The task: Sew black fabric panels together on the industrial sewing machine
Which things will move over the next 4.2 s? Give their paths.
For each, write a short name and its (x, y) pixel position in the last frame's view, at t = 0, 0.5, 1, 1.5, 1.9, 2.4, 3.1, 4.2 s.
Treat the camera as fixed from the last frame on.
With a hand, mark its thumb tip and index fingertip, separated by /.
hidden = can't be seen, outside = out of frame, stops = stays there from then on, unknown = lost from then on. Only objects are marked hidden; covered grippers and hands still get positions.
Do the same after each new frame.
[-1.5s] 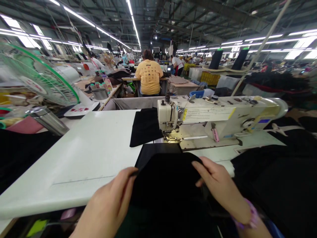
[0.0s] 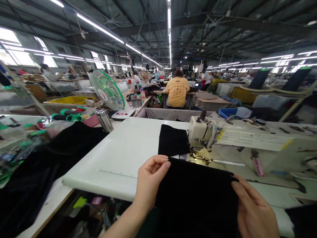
black fabric panel: (196, 198) (183, 193) (189, 195) (167, 188) (170, 192) (173, 176) (174, 149) hidden
left hand: (169, 163)/(167, 164) (168, 160)/(159, 159) (170, 163)/(156, 164) (183, 147)/(185, 148) (186, 156)/(186, 156) (189, 150)/(190, 146) (193, 172)/(196, 175) unknown
right hand: (232, 181)/(231, 178) (229, 182)/(229, 179) (232, 176)/(233, 177) (202, 221)/(201, 221) (210, 217)/(202, 212) (208, 204)/(200, 201) (200, 175)/(194, 171) (199, 178)/(196, 171)

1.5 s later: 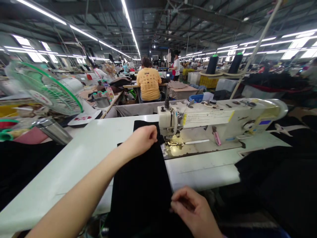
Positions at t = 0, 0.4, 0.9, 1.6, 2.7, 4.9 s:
black fabric panel: (141, 188) (148, 189) (150, 172) (148, 145) hidden (131, 149)
left hand: (152, 142)/(153, 143) (160, 149)/(159, 149) (163, 142)/(163, 139) (167, 162)/(170, 164) unknown
right hand: (173, 206)/(173, 206) (183, 198)/(175, 198) (181, 187)/(173, 188) (174, 163)/(168, 161) (173, 166)/(170, 160) (183, 167)/(178, 163)

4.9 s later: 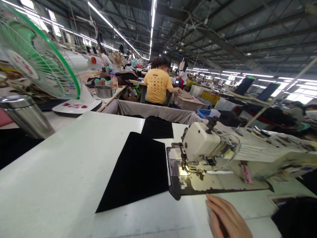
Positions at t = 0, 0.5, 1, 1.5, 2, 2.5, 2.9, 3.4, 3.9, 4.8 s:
metal bobbin case: hidden hidden outside outside (214, 218) (202, 202) stops
small metal bobbin: hidden hidden hidden hidden (310, 221) outside outside (279, 125) (287, 132) hidden
right hand: (213, 213)/(207, 204) (216, 215)/(210, 208) outside outside outside/(300, 216) outside outside (285, 132)/(275, 129) (300, 137)/(285, 136) (270, 126)/(272, 124)

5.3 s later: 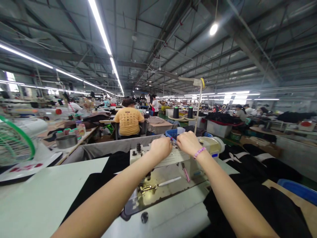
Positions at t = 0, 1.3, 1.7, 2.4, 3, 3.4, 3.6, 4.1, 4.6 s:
pink thread snips: (187, 175) (187, 175) (187, 175) (188, 180) (178, 144) (186, 172) (186, 169) (191, 172) (191, 172)
bobbin with black thread: hidden hidden hidden hidden hidden (179, 165) (175, 181) (163, 206) (160, 210)
left hand: (169, 142)/(168, 143) (172, 143)/(174, 144) (173, 143)/(175, 143) (172, 144)/(172, 143) (171, 142)/(171, 144) (182, 162)/(175, 171) (179, 178)/(176, 191) (166, 207)/(167, 214) (150, 216)/(152, 207)
right hand: (174, 142)/(177, 139) (194, 127)/(196, 126) (197, 132)/(196, 138) (186, 179)/(183, 181) (179, 147)/(176, 143) (184, 169)/(185, 168) (186, 171)/(186, 171) (169, 213)/(163, 203) (162, 214)/(159, 212)

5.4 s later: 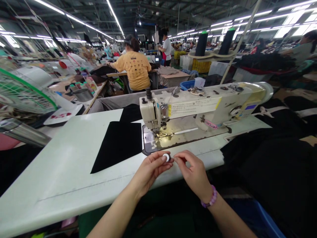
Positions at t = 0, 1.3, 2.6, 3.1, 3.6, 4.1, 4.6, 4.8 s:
black fabric panel: (119, 144) (119, 144) (119, 144) (119, 144) (119, 144) (116, 145) (123, 147) (125, 154)
metal bobbin case: (166, 158) (156, 195) hidden hidden hidden hidden hidden hidden
bobbin with black thread: (171, 159) (157, 193) hidden hidden hidden hidden hidden hidden
left hand: (169, 158)/(169, 153) (152, 197)/(161, 188) unknown
right hand: (178, 157)/(175, 160) (158, 205)/(151, 187) (186, 148)/(186, 149) (187, 148)/(187, 153) (188, 152)/(188, 156) (189, 152)/(189, 156) (163, 160)/(160, 153) (152, 165)/(148, 167)

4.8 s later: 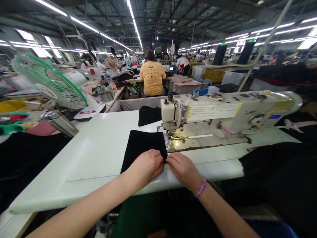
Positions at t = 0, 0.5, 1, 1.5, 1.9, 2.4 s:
black fabric panel: (143, 148) (152, 168) (151, 168) (151, 151) (150, 136) (148, 127)
left hand: (162, 161)/(160, 165) (169, 149)/(171, 140) (169, 147)/(169, 138) (168, 174)/(175, 168) (165, 154)/(170, 150) (163, 139)/(167, 136)
right hand: (168, 162)/(164, 163) (183, 176)/(177, 177) (181, 177)/(175, 176) (179, 170)/(173, 168) (174, 152)/(171, 152) (174, 149)/(171, 143)

